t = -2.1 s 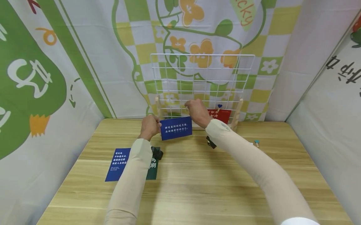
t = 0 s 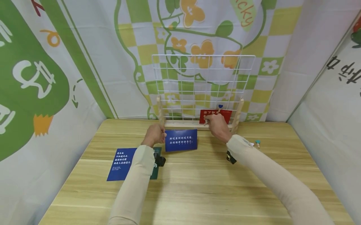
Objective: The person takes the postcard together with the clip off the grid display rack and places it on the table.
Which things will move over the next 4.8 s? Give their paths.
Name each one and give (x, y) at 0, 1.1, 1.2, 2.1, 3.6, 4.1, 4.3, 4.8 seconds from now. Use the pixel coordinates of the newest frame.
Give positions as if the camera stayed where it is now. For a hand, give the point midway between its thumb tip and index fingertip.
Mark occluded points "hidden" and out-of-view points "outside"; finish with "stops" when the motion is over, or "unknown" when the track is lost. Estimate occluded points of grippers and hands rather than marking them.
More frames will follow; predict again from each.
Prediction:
blue postcard with two lines of white text: (181, 140) (182, 146) (182, 146) (181, 149) (181, 151) stops
white heart clip: (206, 121) (213, 126) (214, 126) (231, 130) (240, 140) (242, 143) stops
left hand: (161, 135) (162, 140) (161, 140) (161, 142) (160, 144) stops
right hand: (201, 119) (206, 123) (207, 124) (224, 127) (234, 135) (237, 138) stops

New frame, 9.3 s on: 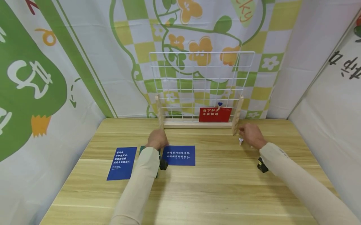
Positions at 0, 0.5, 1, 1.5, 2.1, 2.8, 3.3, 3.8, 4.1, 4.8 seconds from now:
left hand: (161, 142) (166, 139) (169, 135) (173, 134) (179, 130) (183, 127) (185, 124) (186, 123) (187, 121) (188, 120)
right hand: (233, 131) (229, 128) (229, 125) (227, 122) (223, 119) (221, 115) (220, 111) (220, 106) (218, 105) (214, 104)

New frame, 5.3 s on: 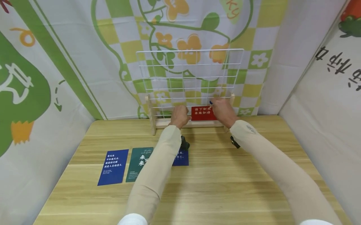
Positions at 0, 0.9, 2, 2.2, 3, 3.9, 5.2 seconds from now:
red postcard: (206, 113) (206, 113) (205, 113) (204, 113) (205, 114) (204, 115) (196, 121)
left hand: (185, 115) (186, 114) (188, 110) (187, 109) (186, 109) (185, 111) (176, 114)

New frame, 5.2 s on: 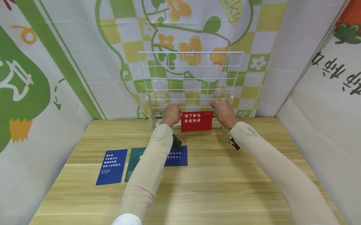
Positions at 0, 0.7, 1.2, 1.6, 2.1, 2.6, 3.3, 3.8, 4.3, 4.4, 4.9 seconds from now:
red postcard: (196, 121) (191, 124) (189, 126) (187, 128) (185, 130) (182, 131) (179, 132) (177, 136) (175, 138) (175, 139) (174, 141)
dark blue heart clip: (212, 105) (212, 107) (214, 108) (218, 110) (223, 112) (228, 114) (237, 118) (249, 123) (252, 126) (253, 126) (256, 130)
left hand: (176, 115) (170, 119) (167, 120) (166, 121) (164, 123) (162, 124) (158, 125) (155, 129) (154, 130) (153, 131) (152, 134)
right hand: (209, 107) (209, 110) (211, 110) (213, 111) (215, 113) (222, 113) (231, 117) (243, 121) (247, 124) (247, 124) (250, 127)

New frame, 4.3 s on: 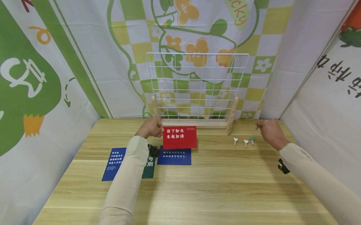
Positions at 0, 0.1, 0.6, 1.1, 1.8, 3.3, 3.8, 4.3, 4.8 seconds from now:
red postcard: (180, 137) (180, 138) (178, 141) (177, 143) (174, 147) (171, 155) (171, 158) (171, 162) (171, 165)
dark blue heart clip: (257, 127) (257, 127) (260, 131) (262, 133) (262, 137) (261, 144) stops
left hand: (159, 129) (159, 130) (157, 133) (155, 136) (153, 140) (149, 147) (149, 149) (150, 153) (151, 155)
right hand: (251, 125) (251, 125) (254, 128) (255, 130) (255, 134) (255, 141) stops

